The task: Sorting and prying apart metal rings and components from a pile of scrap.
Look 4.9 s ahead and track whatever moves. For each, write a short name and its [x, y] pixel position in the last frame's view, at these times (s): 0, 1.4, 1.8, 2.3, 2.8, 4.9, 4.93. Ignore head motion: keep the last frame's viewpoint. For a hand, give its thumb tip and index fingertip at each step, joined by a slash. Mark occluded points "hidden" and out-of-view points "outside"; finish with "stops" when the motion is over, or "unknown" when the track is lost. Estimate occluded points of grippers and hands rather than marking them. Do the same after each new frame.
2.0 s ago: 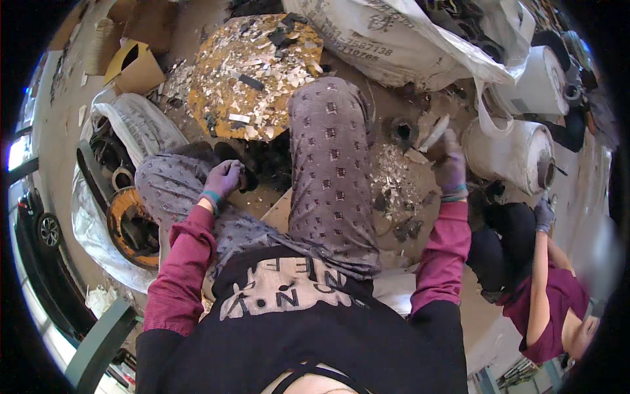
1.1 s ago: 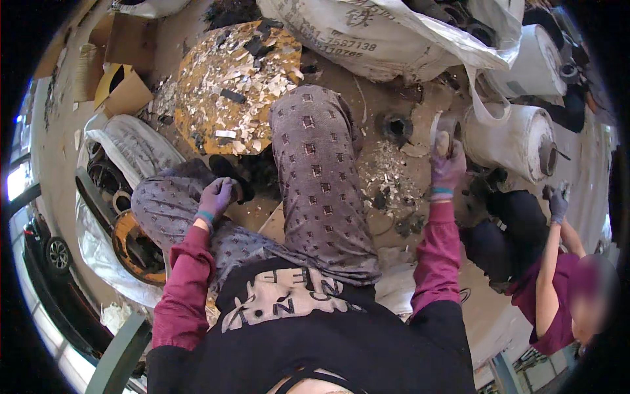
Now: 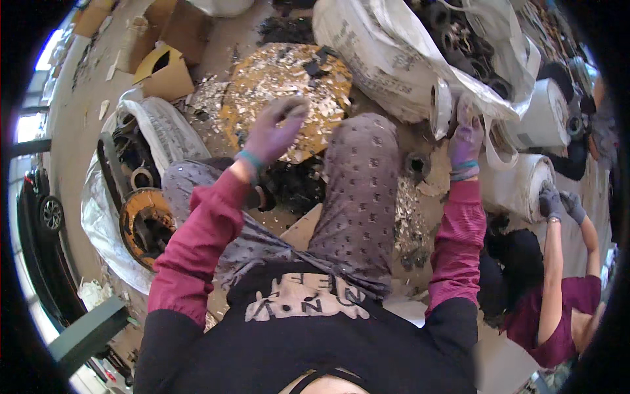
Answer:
dark metal ring with silver wrap: [443, 108] [292, 66] [282, 70] [288, 64] [284, 70] stops
left hand: [302, 114]/[304, 107] [288, 69]/[293, 66] [254, 47]/[280, 47] [303, 75]/[300, 74] [299, 81]/[299, 87] [252, 56]/[277, 57] [258, 59]/[280, 62]
right hand: [462, 121]/[458, 107] [309, 55]/[307, 43] [294, 61]/[298, 61] [311, 54]/[303, 60] [303, 55]/[295, 72] [294, 58]/[293, 59] [293, 57]/[291, 60]

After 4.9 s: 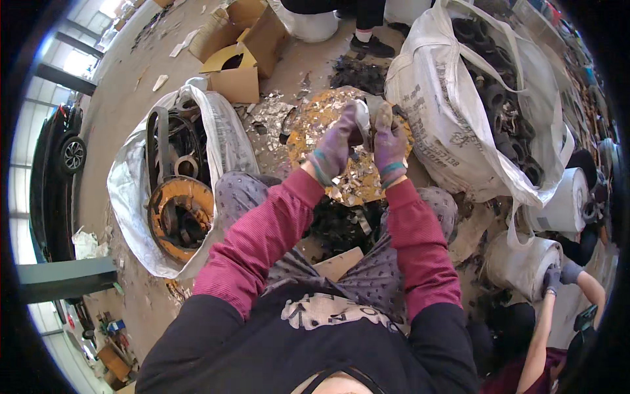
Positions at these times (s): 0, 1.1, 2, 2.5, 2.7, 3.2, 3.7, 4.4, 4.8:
dark metal ring with silver wrap: [367, 120] [385, 114] [381, 139] hidden hidden hidden hidden hidden hidden
peeled silver strip: hidden [323, 119] [338, 171] [354, 177] [330, 180] [333, 170] [469, 188] hidden hidden
left hand: [349, 106]/[365, 114] [313, 106]/[320, 105] [345, 173]/[341, 172] [359, 188]/[357, 185] [327, 187]/[329, 184] [342, 184]/[342, 179] [304, 143]/[311, 136] [316, 168]/[318, 166] [271, 147]/[277, 145]
right hand: [379, 115]/[373, 115] [391, 115]/[393, 103] [379, 119]/[381, 127] [187, 108]/[193, 102] [222, 149]/[230, 140] [340, 170]/[328, 168] [462, 200]/[467, 187] [442, 393]/outside [487, 202]/[492, 188]

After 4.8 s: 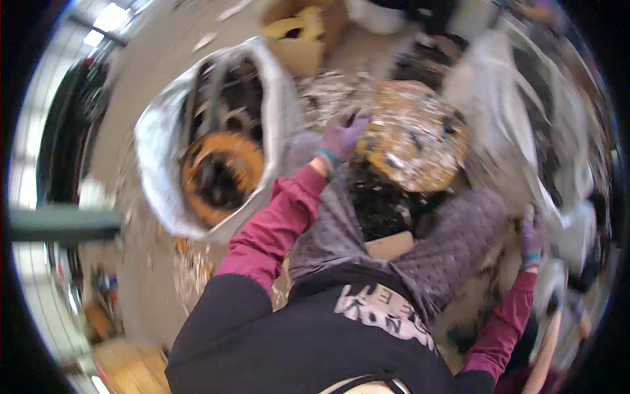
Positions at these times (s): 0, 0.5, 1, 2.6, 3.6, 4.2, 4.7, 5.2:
small dark prying knife: [413, 139] [413, 139] [413, 139] [413, 139] [413, 139] [416, 140] [448, 130] hidden
white sack with orange disc and belts: [217, 141] [216, 151] [216, 146] [223, 148] [219, 126] stops
left hand: [364, 115]/[367, 116] [289, 172]/[272, 153] [272, 162]/[262, 152] [210, 241]/[210, 240] [291, 220]/[293, 218] [315, 129]/[322, 122] [384, 135]/[388, 132] [434, 148]/[433, 147]
right hand: [528, 212]/[532, 202] [488, 151]/[491, 145] [488, 147]/[489, 141] [480, 154]/[482, 146] [465, 132]/[468, 112] [418, 151]/[420, 149] [448, 133]/[447, 131] [530, 142]/[528, 140]

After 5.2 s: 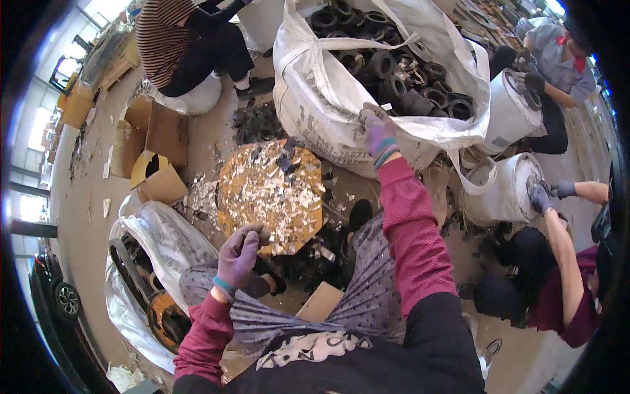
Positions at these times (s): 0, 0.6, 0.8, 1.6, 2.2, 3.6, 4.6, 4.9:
blue-gray metal ring: hidden hidden hidden [294, 89] [257, 231] [260, 214] [261, 212] [265, 207]
left hand: [252, 236]/[257, 227] [229, 193]/[231, 190] [224, 195]/[226, 193] [238, 183]/[243, 178] [257, 236]/[256, 234] [264, 211]/[250, 209] [267, 208]/[254, 205] [270, 203]/[255, 202]
right hand: [366, 106]/[364, 103] [387, 63]/[395, 68] [396, 77]/[396, 68] [303, 114]/[300, 104] [266, 252]/[270, 242] [289, 220]/[283, 211] [292, 218]/[286, 209] [292, 214]/[287, 203]

